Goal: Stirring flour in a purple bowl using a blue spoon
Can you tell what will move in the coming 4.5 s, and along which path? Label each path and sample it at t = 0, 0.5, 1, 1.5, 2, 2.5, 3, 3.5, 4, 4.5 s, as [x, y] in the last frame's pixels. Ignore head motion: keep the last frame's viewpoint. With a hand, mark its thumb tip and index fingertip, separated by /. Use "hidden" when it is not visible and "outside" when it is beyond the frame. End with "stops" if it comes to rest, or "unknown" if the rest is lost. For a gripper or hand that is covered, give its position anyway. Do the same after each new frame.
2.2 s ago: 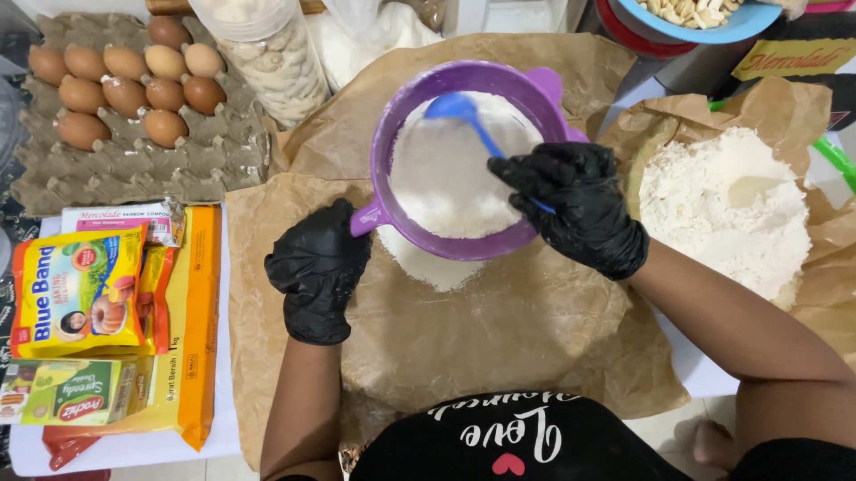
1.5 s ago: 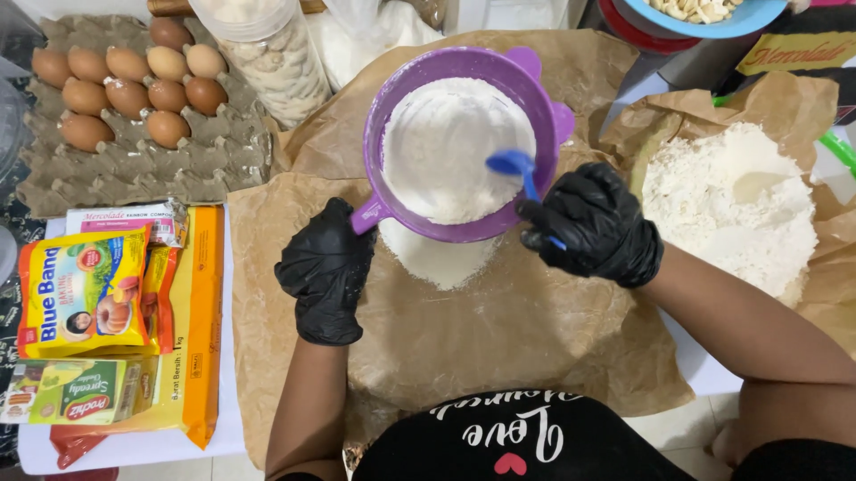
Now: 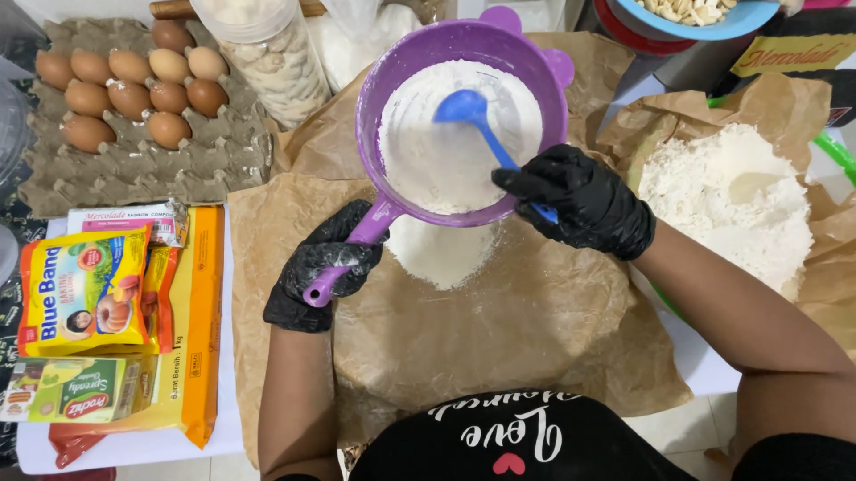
purple plastic sieve with handle: [461, 124] [472, 118] [475, 115] [468, 124] [463, 133] [455, 130] [479, 149] [445, 129] [455, 140] [460, 140]
blue plastic spoon: [491, 138] [502, 132] [502, 130] [481, 163] [540, 123] [496, 205] [485, 136] [497, 157] [484, 195] [494, 142]
left hand: [373, 250]/[380, 217] [371, 209]/[392, 184] unknown
right hand: [519, 210]/[500, 172] [520, 190]/[518, 171] [519, 195]/[513, 180] [514, 206]/[505, 174] [568, 143]/[562, 159] [532, 238]/[515, 227] [510, 202]/[492, 183] [519, 205]/[514, 189] [504, 202]/[498, 198] [534, 173]/[528, 149]

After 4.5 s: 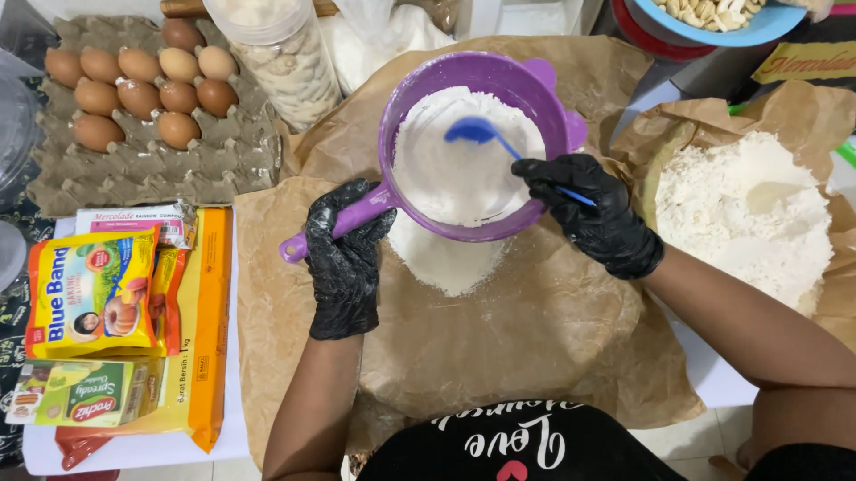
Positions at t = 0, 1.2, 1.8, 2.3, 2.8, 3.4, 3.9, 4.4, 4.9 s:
purple plastic sieve with handle: [472, 146] [473, 152] [475, 158] [464, 153] [462, 153] [458, 154] [454, 151] [455, 150] [463, 155]
blue plastic spoon: [508, 148] [531, 128] [473, 196] [466, 202] [486, 168] [508, 167] [482, 207] [487, 210] [478, 206]
left hand: [325, 202]/[349, 188] [315, 208]/[344, 193] [314, 206]/[346, 191] [308, 208]/[339, 191] [307, 208]/[334, 193] [303, 207]/[335, 189] [304, 206]/[335, 189] [307, 207]/[336, 188] [327, 208]/[337, 194]
right hand: [550, 182]/[544, 156] [525, 203]/[524, 186] [507, 213]/[501, 197] [510, 218]/[502, 200] [513, 220]/[506, 198] [525, 226]/[515, 199] [518, 247]/[507, 231] [514, 240]/[501, 225] [504, 222]/[494, 211]

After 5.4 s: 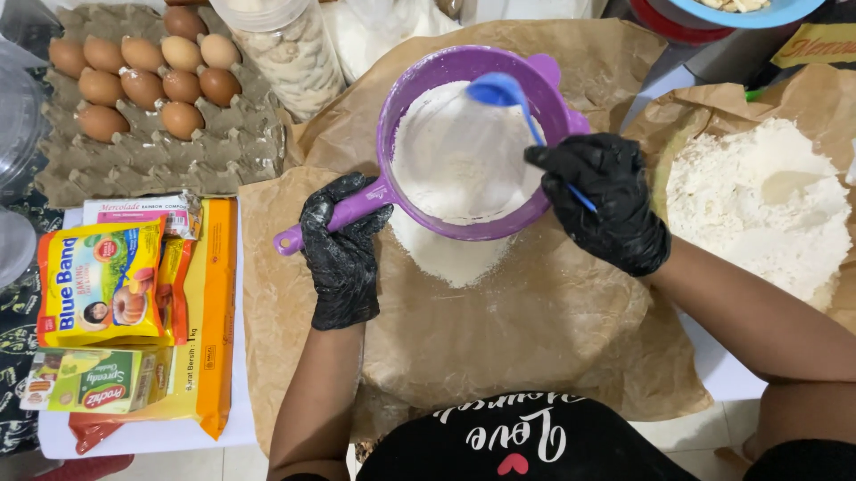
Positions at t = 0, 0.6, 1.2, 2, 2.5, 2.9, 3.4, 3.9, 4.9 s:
blue plastic spoon: [527, 120] [483, 202] [477, 196] [470, 186] [462, 195] [466, 186] [474, 163] [520, 116] [476, 162]
right hand: [539, 178]/[528, 158] [515, 225]/[504, 217] [511, 231]/[494, 212] [503, 233]/[499, 211] [502, 236]/[482, 209] [508, 217]/[496, 191] [509, 221]/[498, 205] [526, 188]/[517, 154] [510, 214]/[498, 183]

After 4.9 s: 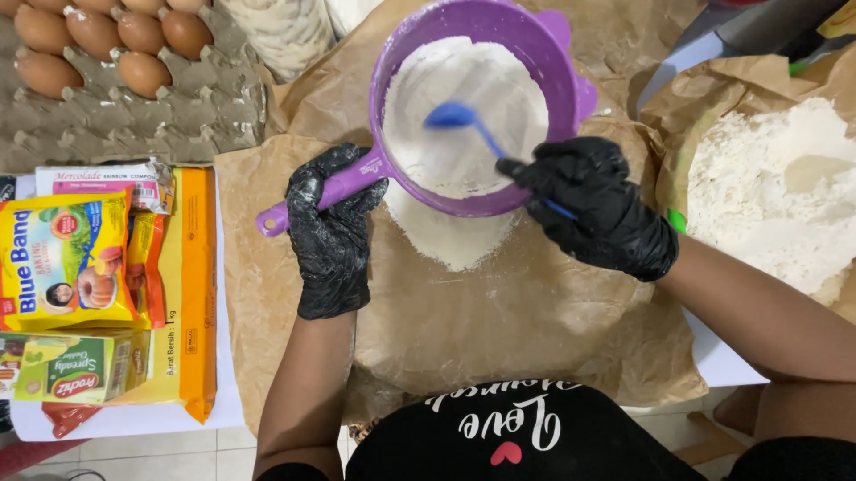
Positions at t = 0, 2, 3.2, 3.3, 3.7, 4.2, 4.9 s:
blue plastic spoon: [488, 139] hidden [493, 160] [499, 151] [491, 172] [536, 165] [548, 83]

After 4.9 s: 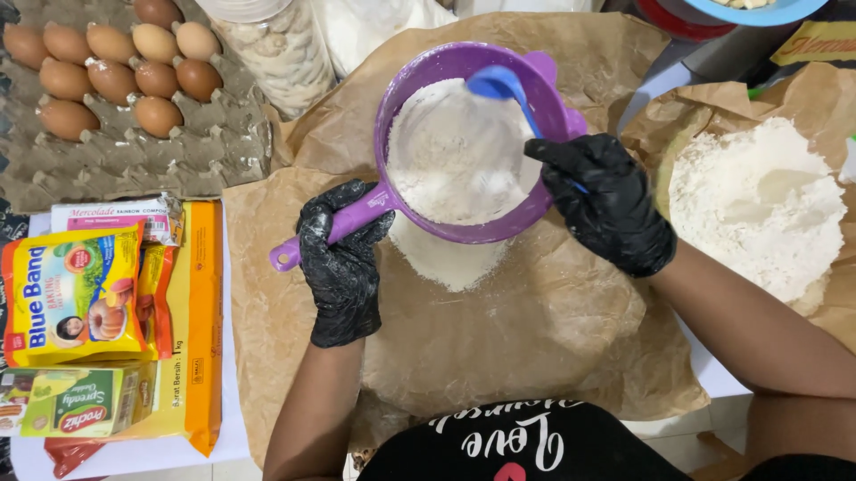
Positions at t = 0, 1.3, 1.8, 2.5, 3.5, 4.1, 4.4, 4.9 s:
blue plastic spoon: [527, 114] [526, 121] [496, 172] [469, 191] [520, 131] [474, 189] [501, 189] [533, 113]
right hand: [537, 189]/[527, 170] [542, 203]/[535, 177] [546, 160]/[534, 151] [540, 174]/[530, 155] [542, 194]/[533, 167] [525, 207]/[514, 201] [542, 175]/[528, 163] [559, 171]/[554, 145]

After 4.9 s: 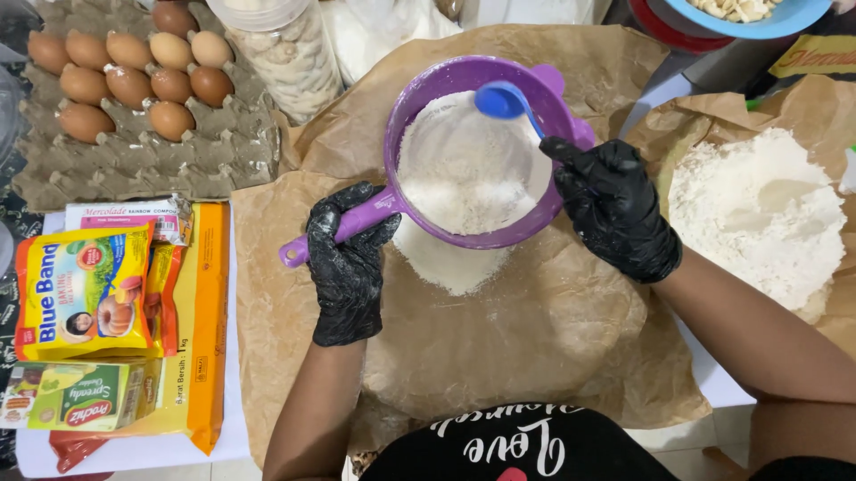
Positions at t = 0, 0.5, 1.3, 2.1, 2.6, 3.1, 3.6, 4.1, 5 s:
purple plastic sieve with handle: [480, 151] [475, 150] [474, 147] [495, 156] [477, 154] [480, 158] [468, 154] [464, 143] [491, 164]
blue plastic spoon: [532, 120] [485, 202] [535, 122] [502, 192] [524, 151] [514, 172] [493, 219] [532, 174] [510, 196]
left hand: [325, 207]/[346, 198] [323, 206]/[343, 196] [326, 203]/[338, 196] [352, 219]/[355, 207] [325, 206]/[348, 196] [329, 206]/[351, 198] [323, 203]/[342, 195] [316, 203]/[335, 197] [339, 203]/[361, 195]
right hand: [558, 177]/[553, 151] [527, 226]/[525, 220] [550, 192]/[538, 170] [538, 181]/[526, 171] [536, 207]/[534, 194] [531, 231]/[525, 213] [531, 244]/[523, 218] [532, 239]/[526, 221] [540, 195]/[535, 182]

